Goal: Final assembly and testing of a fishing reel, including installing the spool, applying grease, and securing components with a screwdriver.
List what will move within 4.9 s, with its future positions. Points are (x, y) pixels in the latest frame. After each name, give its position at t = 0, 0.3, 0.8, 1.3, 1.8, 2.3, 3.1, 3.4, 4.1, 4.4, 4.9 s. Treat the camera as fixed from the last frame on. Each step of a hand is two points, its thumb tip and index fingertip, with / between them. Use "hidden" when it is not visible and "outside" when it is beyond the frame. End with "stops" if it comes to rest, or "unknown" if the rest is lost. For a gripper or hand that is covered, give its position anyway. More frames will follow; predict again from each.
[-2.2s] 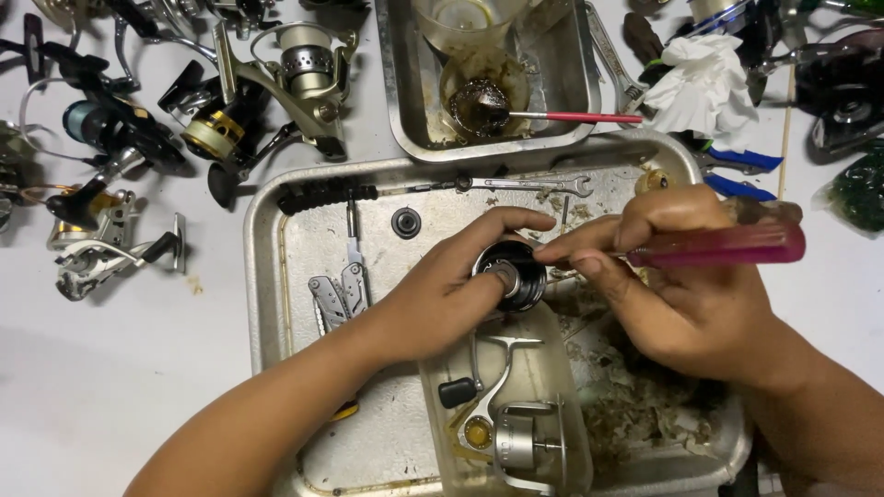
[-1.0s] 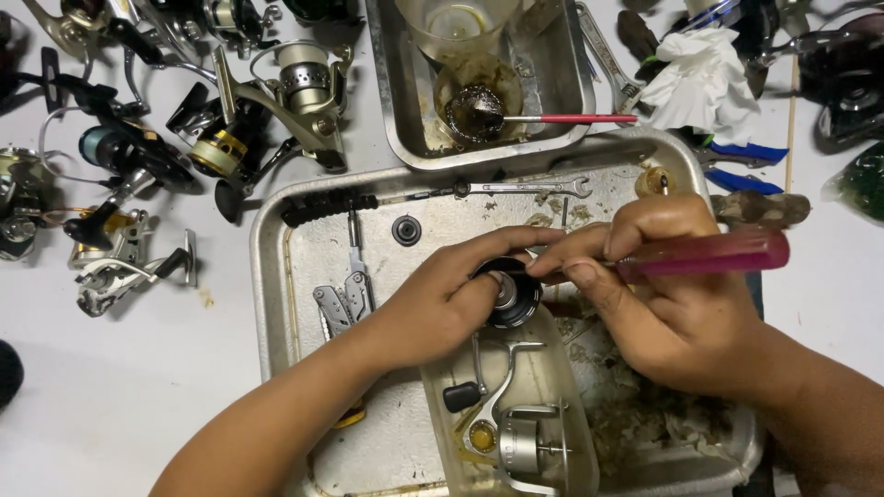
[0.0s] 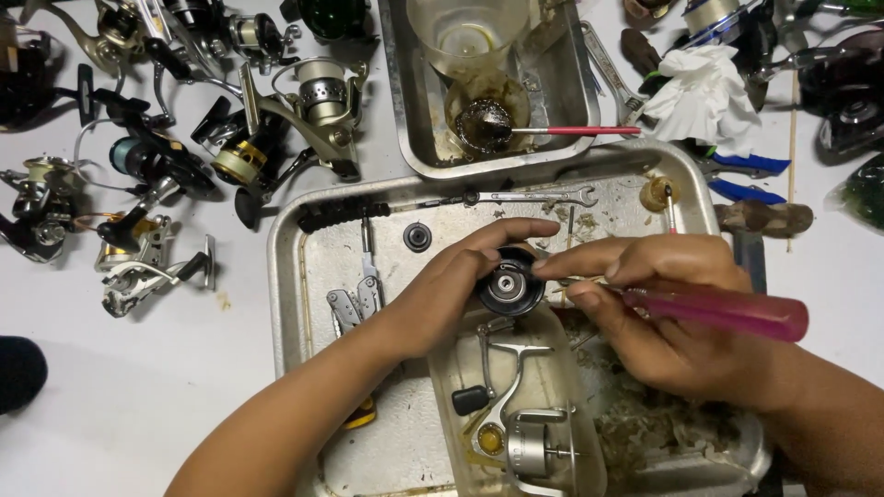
black fishing reel spool: (510, 282) (501, 294) (502, 301) (504, 310) (507, 318) (513, 320) (517, 322) (509, 315) (451, 246) (446, 220) (407, 202)
pink-handled screwdriver: (670, 301) (651, 294) (625, 324) (627, 335) (620, 247) (618, 236) (638, 234) (653, 228) (582, 233) (545, 238) (515, 234)
left hand: (497, 246)/(553, 228) (489, 241)/(527, 258) (497, 244)/(522, 273) (496, 250)/(524, 282) (519, 255)/(553, 295) (523, 267)/(551, 296) (526, 271)/(514, 315) (523, 260)/(543, 296) (451, 205)/(463, 209) (435, 178)/(437, 192) (364, 142)/(428, 168)
right hand: (572, 295)/(599, 306) (570, 297)/(602, 300) (572, 316)/(612, 325) (570, 328)/(610, 334) (579, 268)/(611, 243) (569, 259)/(597, 231) (577, 249)/(602, 224) (591, 244)/(623, 217) (595, 260)/(587, 227) (560, 250)/(550, 233) (478, 288)/(480, 289)

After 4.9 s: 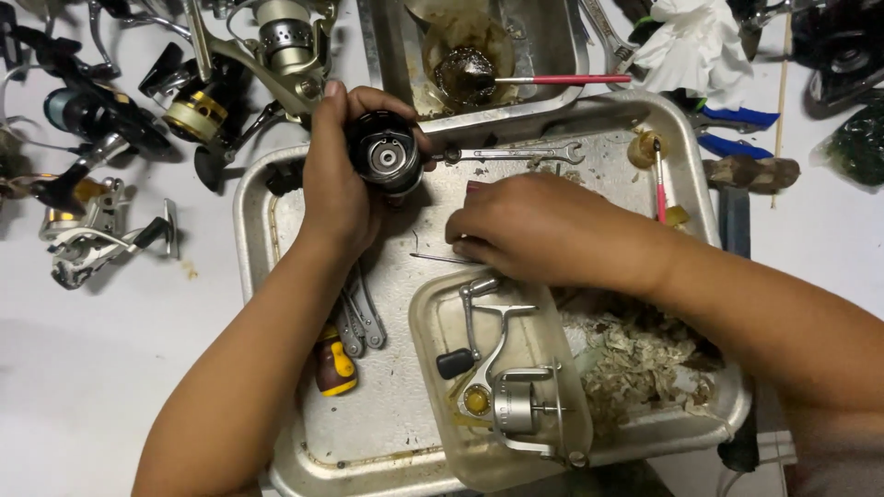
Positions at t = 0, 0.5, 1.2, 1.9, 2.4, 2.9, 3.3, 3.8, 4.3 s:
black fishing reel spool: (385, 153) (379, 147) (429, 180) (474, 225) (479, 228) (476, 235) (479, 242) (487, 234) (485, 236)
clear-handled screwdriver with red collar: (456, 260) (426, 255) (482, 141) (674, 91) (650, 111) (625, 103) (633, 107) (729, 71) (707, 78)
left hand: (334, 84)/(407, 116) (325, 82)/(395, 110) (413, 161)/(441, 137) (522, 272)/(502, 208) (530, 275)/(509, 209) (529, 278)/(509, 218) (529, 285)/(505, 232) (534, 284)/(522, 207) (533, 290)/(524, 206)
right hand: (463, 247)/(465, 249) (454, 251)/(468, 249) (523, 157)/(479, 143) (493, 162)/(515, 186) (498, 176)/(519, 204) (501, 184)/(497, 208) (508, 189)/(506, 213) (501, 169)/(505, 176) (496, 172)/(507, 179)

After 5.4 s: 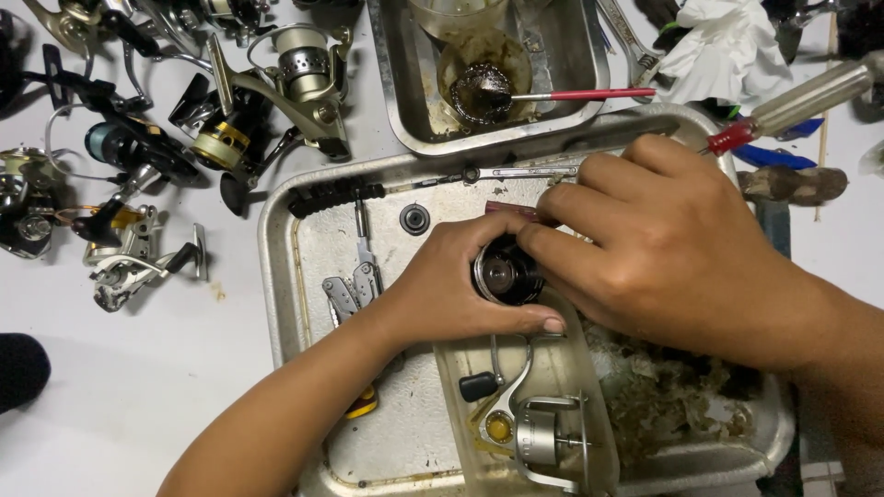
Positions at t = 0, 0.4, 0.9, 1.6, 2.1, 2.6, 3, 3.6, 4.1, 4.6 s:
black fishing reel spool: (507, 271) (492, 215) (445, 188) (464, 203) (457, 200) (466, 215) (484, 237) (481, 233) (478, 234) (485, 240)
pink-handled screwdriver: (519, 211) (519, 211) (519, 211) (569, 187) (765, 113) (666, 227) (609, 264) (607, 273) (611, 276) (621, 273)
clear-handled screwdriver with red collar: (731, 137) (600, 161) (567, 276) (644, 347) stops
left hand: (556, 329)/(546, 244) (518, 251)/(516, 169) (501, 218)/(467, 154) (514, 236)/(494, 167) (514, 237)/(476, 171) (524, 260)/(500, 185) (540, 284)/(513, 211) (534, 262)/(508, 206) (531, 267)/(501, 201) (539, 284)/(515, 208)
right hand: (510, 218)/(549, 226) (616, 175)/(590, 138) (555, 267)/(545, 264) (567, 199)/(554, 154) (816, 125)/(797, 54) (657, 239)/(629, 199) (599, 277)/(586, 257) (594, 252)/(564, 252) (577, 269)/(559, 262) (584, 258)/(567, 258)

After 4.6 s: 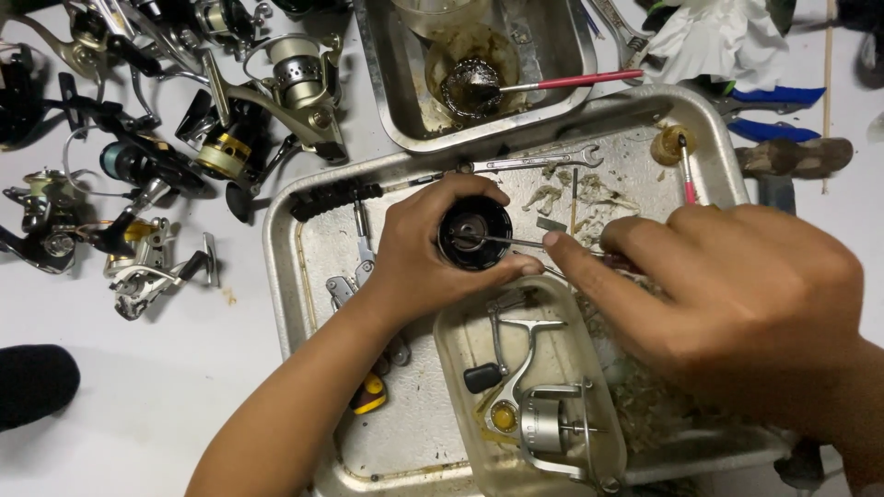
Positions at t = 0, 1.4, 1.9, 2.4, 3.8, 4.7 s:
black fishing reel spool: (474, 232) (398, 144) (233, 123) (132, 234) (309, 294) (255, 265)
pink-handled screwdriver: (601, 255) (560, 231) (559, 229) (533, 234) (533, 234) hidden
left hand: (528, 272)/(502, 198) (405, 145)/(384, 94) (213, 147)/(171, 73) (115, 255)/(94, 173) (362, 303)/(326, 265) (308, 270)/(271, 239)
right hand: (567, 243)/(551, 244) (598, 255)/(575, 226) (582, 247)/(604, 240) (558, 224)/(561, 213) (357, 197)/(363, 184) (339, 187)/(344, 185)

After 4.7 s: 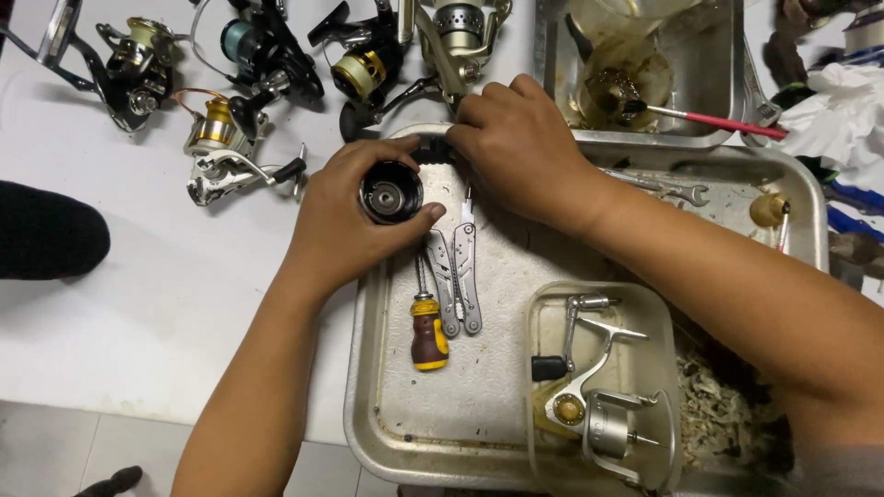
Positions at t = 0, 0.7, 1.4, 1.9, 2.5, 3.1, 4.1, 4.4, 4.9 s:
black fishing reel spool: (389, 191) (420, 193) (423, 196) (425, 196) (427, 198) (430, 199) (367, 177) (297, 173) (280, 178)
left hand: (439, 213)/(414, 171) (459, 215)/(440, 165) (460, 220)/(442, 161) (462, 218)/(440, 163) (459, 218)/(441, 170) (461, 220)/(443, 170) (416, 176)/(391, 150) (302, 155)/(295, 137) (285, 161)/(274, 141)
right hand: (464, 145)/(468, 145) (465, 161)/(459, 149) (456, 159)/(462, 151) (456, 166)/(459, 149) (460, 155)/(463, 148) (461, 150)/(463, 143) (566, 87)/(568, 89) (557, 83)/(560, 89) (476, 152)/(476, 127)

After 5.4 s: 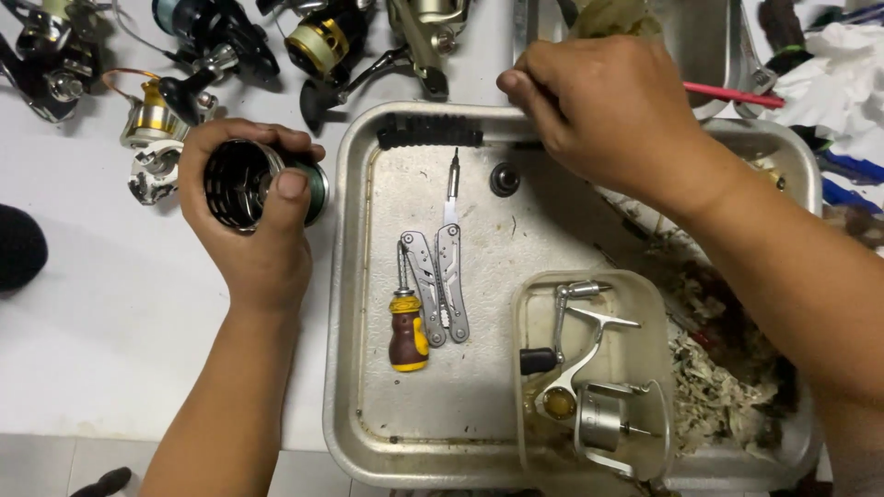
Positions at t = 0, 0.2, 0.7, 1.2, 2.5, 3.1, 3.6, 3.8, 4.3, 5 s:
black fishing reel spool: (262, 186) (272, 188) (296, 202) (576, 176) (593, 174) (608, 229) (579, 244) (579, 254) (580, 256) (566, 281)
clear-handled screwdriver with red collar: (704, 340) (704, 340) (704, 340) (704, 340) (682, 267) outside outside (870, 149) (842, 164) (789, 184)
left hand: (294, 174)/(265, 145) (304, 176)/(276, 148) (351, 191)/(308, 158) (635, 221)/(603, 146) (592, 173)/(612, 141) (610, 196)/(630, 202) (587, 173)/(612, 230) (592, 177)/(614, 233) (593, 176)/(593, 237) (596, 191)/(550, 251)
right hand: (513, 81)/(551, 100) (559, 93)/(536, 75) (658, 182)/(658, 170) (741, 241)/(709, 209) (716, 272)/(666, 235) (698, 226)/(683, 199) (643, 213)/(664, 222) (614, 215)/(641, 212) (628, 192)/(633, 215) (597, 239)/(614, 255)

